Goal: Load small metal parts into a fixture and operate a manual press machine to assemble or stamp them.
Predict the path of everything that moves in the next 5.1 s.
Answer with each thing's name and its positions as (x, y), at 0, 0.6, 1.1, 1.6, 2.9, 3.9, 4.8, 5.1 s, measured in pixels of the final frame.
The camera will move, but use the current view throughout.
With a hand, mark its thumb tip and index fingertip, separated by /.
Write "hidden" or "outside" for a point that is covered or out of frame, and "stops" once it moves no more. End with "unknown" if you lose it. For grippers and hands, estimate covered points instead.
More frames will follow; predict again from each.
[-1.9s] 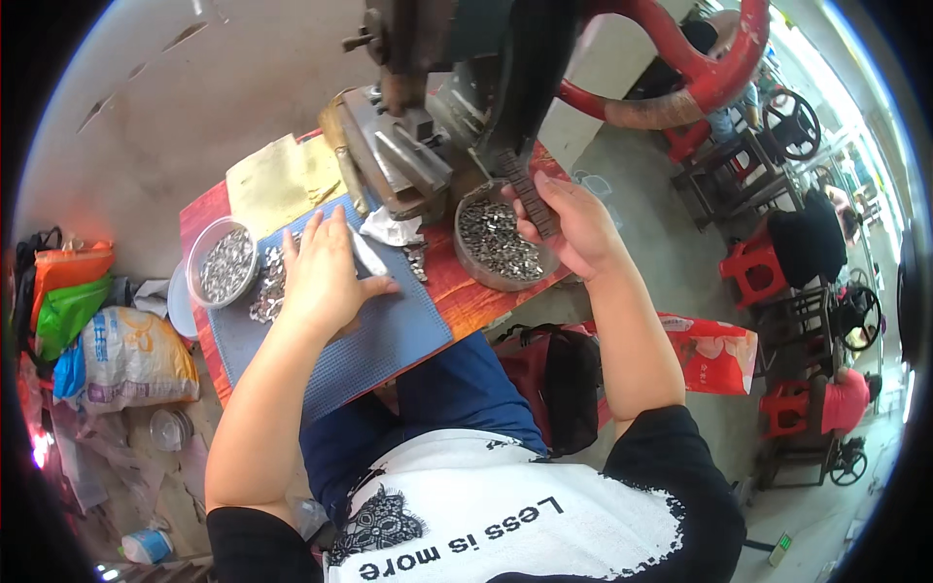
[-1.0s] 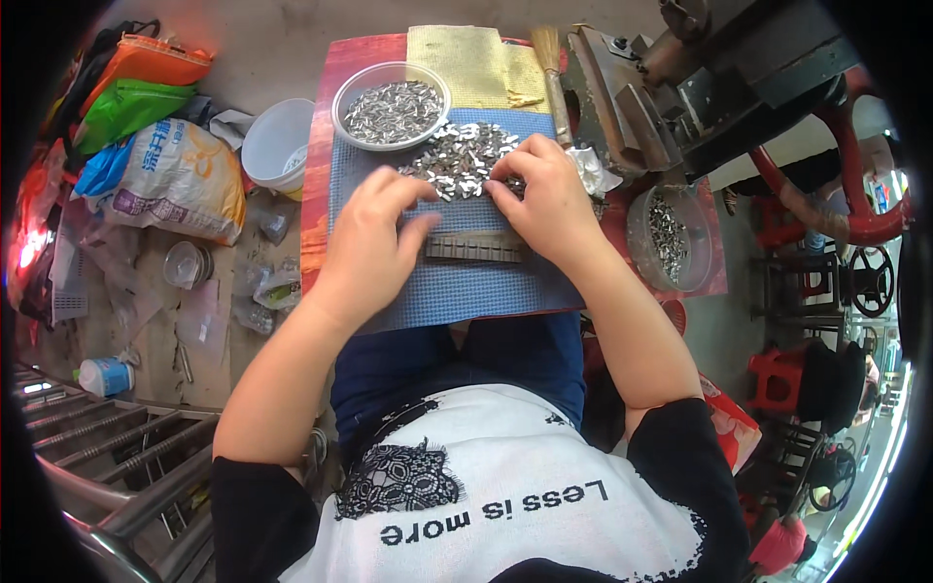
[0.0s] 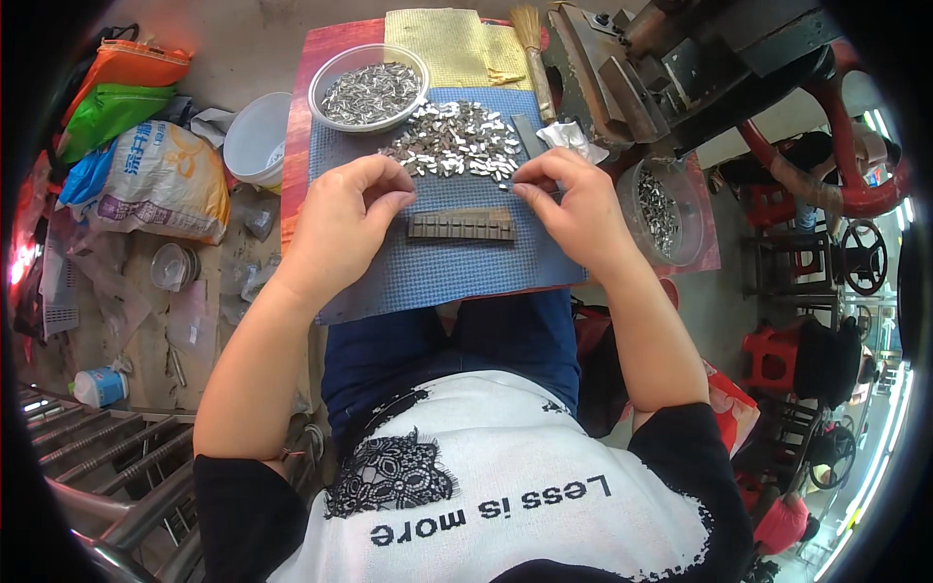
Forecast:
left hand: (404, 198)/(401, 188) (413, 227)/(410, 213) (446, 184)/(444, 172) (469, 167)/(465, 158) (424, 221)/(426, 210) (438, 169)/(437, 159) (420, 200)/(419, 188) (417, 202)/(416, 190)
right hand: (520, 194)/(523, 184) (501, 232)/(507, 221) (499, 173)/(505, 165) (518, 168)/(509, 158) (492, 175)/(494, 168) (476, 234)/(476, 224) (495, 166)/(500, 159) (482, 169)/(489, 159)

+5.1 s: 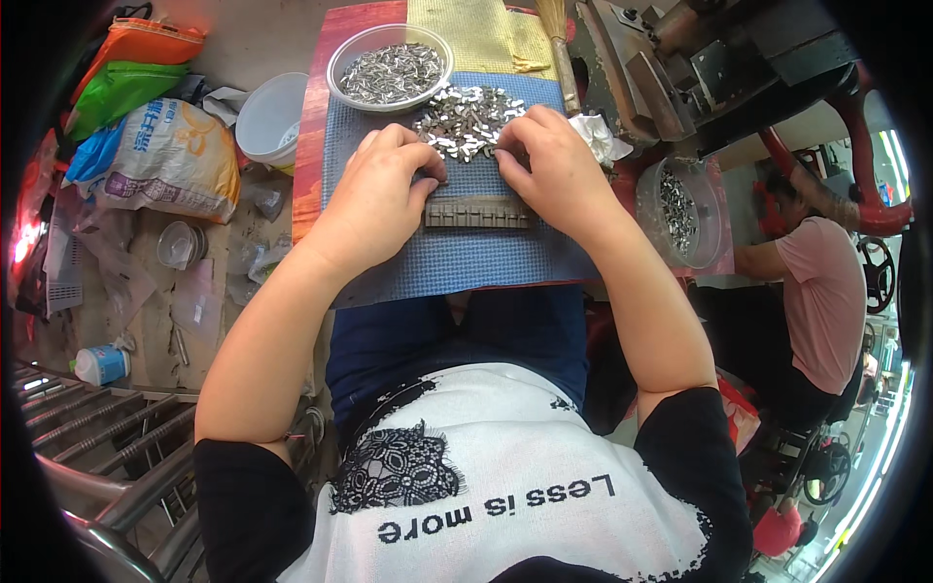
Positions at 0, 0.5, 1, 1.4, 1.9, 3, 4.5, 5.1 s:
slotted metal fixture bar: (477, 214) (477, 214) (459, 214) (479, 214) (479, 214) (479, 214) (454, 210) (449, 210)
left hand: (434, 186)/(433, 175) (461, 211)/(455, 202) (444, 220)/(441, 199) (437, 205)/(427, 166) (382, 86)/(375, 72) (399, 62)/(405, 46) (432, 221)/(413, 197) (444, 225)/(422, 208)
right hand: (501, 156)/(508, 146) (504, 172)/(510, 163) (482, 216)/(486, 212) (530, 169)/(530, 161) (526, 177)/(527, 170) (389, 46)/(408, 55) (439, 198)/(450, 190) (454, 202)/(462, 192)

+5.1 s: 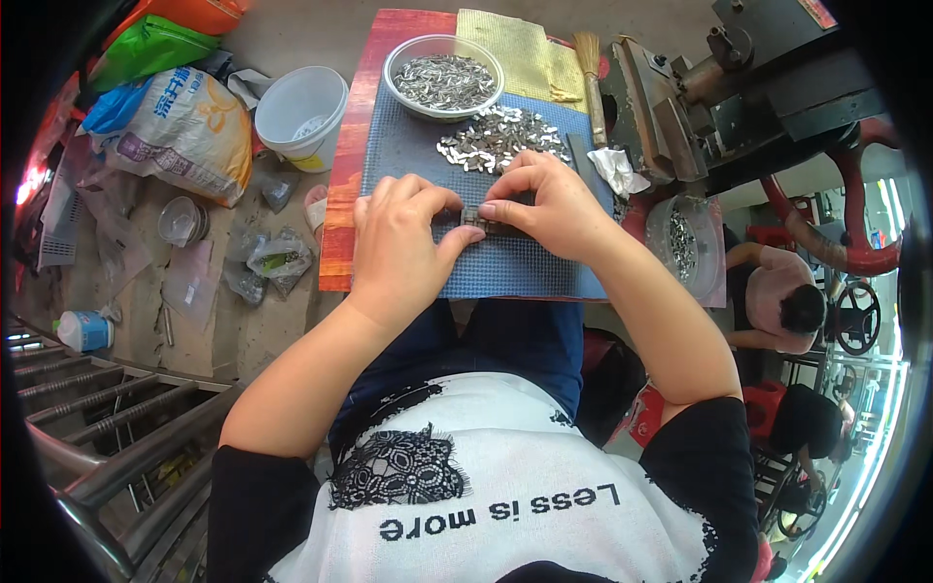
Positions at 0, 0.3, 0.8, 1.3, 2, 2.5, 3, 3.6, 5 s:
slotted metal fixture bar: (480, 220) (482, 220) (498, 224) (498, 224) (498, 224) (498, 224) (498, 224) (501, 233) (670, 137)
flat gray metal cover plate: (582, 160) (582, 160) (582, 160) (582, 160) (582, 160) (581, 163) (580, 165) (509, 219) (683, 128)
left hand: (474, 233)/(455, 215) (474, 233)/(454, 217) (460, 216)/(446, 214) (459, 218)/(447, 213) (453, 213)/(441, 212) (437, 131)/(422, 133) (430, 66)/(409, 67) (453, 206)/(450, 202) (681, 192)/(662, 75)
right hand: (485, 214)/(492, 205) (487, 213)/(495, 206) (498, 218)/(510, 209) (509, 217)/(516, 209) (539, 223)/(547, 216) (524, 122)/(522, 122) (586, 173)/(597, 174) (537, 238)/(535, 212) (687, 143)/(695, 143)

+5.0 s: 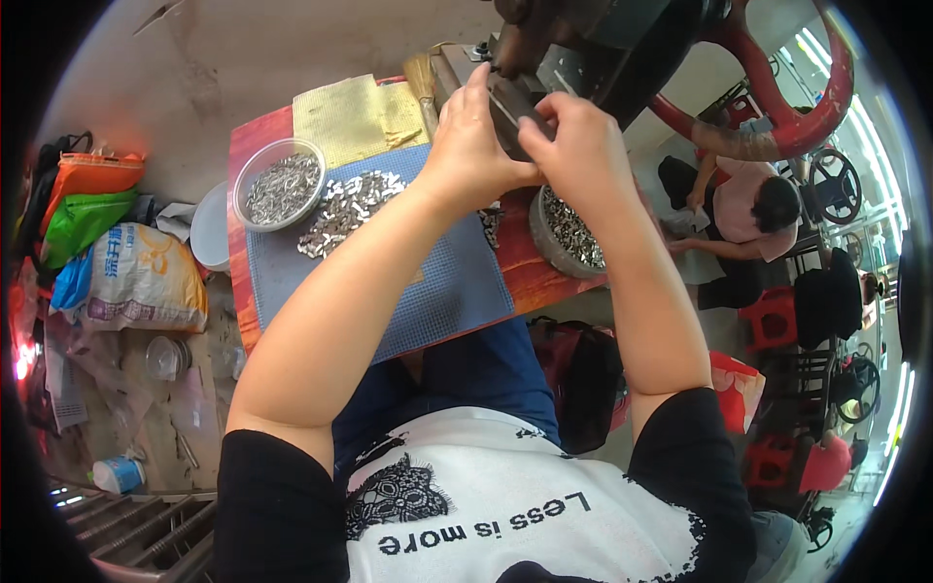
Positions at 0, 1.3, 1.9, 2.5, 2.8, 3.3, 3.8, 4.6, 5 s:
slotted metal fixture bar: (513, 121) (507, 103) (501, 99) (518, 126) (614, 177) (619, 172) (596, 164) (367, 297) (349, 300)
flat gray metal cover plate: (518, 106) (511, 97) (505, 94) (523, 121) (599, 163) (475, 179) (443, 207) (434, 205) (434, 205)
left hand: (546, 172)/(475, 65) (534, 138)/(455, 40) (534, 135)/(455, 42) (552, 171)/(465, 56) (593, 227)/(595, 76) (496, 217)/(448, 108) (445, 221)/(414, 163) (353, 286)/(350, 276) (263, 180)/(257, 177)
right hand: (525, 120)/(541, 113) (807, 90)/(820, 96) (777, 109)/(785, 110) (754, 118)/(775, 123) (661, 174)/(640, 163) (617, 197)/(621, 193) (597, 185)/(574, 196) (407, 302)/(394, 278) (381, 288)/(375, 266)

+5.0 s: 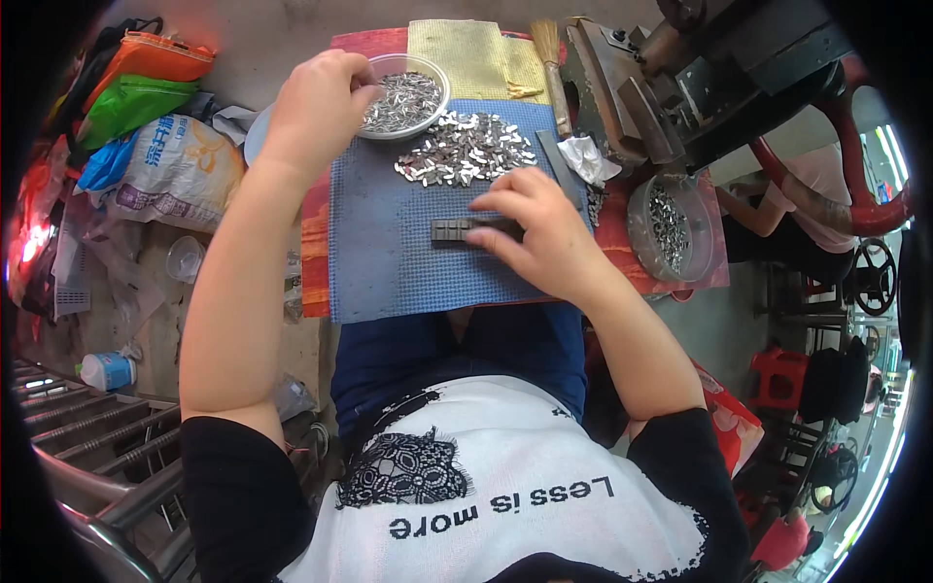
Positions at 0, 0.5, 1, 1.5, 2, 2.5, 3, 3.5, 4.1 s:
left hand: (380, 87)/(371, 82) (427, 227)/(413, 215) (441, 244)/(436, 220) (429, 188)/(435, 175) (442, 185)/(442, 173) (426, 240)/(422, 230) (457, 204)/(457, 193) (455, 180)/(454, 168) (436, 227)/(432, 218)
right hand: (479, 233)/(479, 209) (421, 180)/(404, 165) (460, 180)/(457, 169) (478, 194)/(483, 183) (512, 200)/(515, 184) (526, 240)/(521, 222) (504, 197)/(504, 186) (505, 224)/(509, 213) (501, 230)/(506, 224)

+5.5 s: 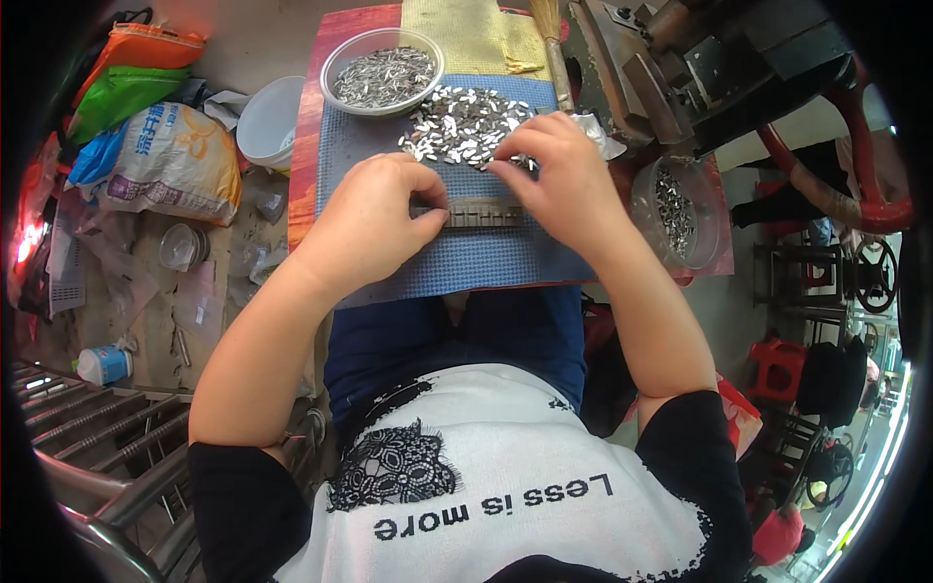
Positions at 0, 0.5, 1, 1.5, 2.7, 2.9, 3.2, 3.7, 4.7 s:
left hand: (433, 216)/(431, 202) (443, 162)/(441, 155) (447, 183)/(442, 172) (450, 210)/(446, 200) (373, 91)/(383, 52) (389, 92)/(396, 69) (392, 83)/(390, 70) (378, 80)/(386, 63) (384, 68)/(383, 56)
right hand: (500, 166)/(506, 158) (488, 176)/(496, 166) (486, 211)/(489, 203) (517, 198)/(521, 191) (519, 205)/(529, 198) (519, 182)/(528, 176) (422, 58)/(435, 58) (376, 58)/(383, 60) (376, 50)/(383, 55)

